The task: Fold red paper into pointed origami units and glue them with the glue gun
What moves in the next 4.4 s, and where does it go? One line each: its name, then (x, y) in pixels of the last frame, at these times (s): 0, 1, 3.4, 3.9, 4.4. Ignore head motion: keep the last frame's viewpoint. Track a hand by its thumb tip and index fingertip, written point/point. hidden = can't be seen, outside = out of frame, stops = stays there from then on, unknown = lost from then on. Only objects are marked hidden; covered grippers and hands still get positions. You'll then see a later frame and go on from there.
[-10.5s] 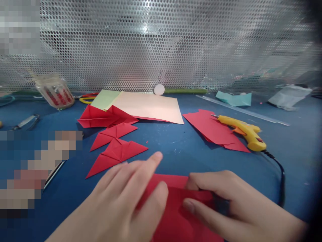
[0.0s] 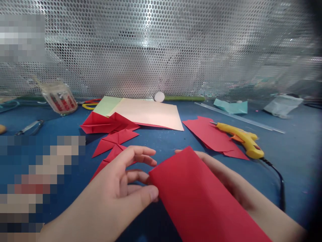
red paper sheet with diagonal creases: (204, 205) (183, 216) (175, 214) (171, 217) (163, 219)
left hand: (154, 186)/(154, 156) (156, 180)/(148, 183) (145, 228)/(173, 238) unknown

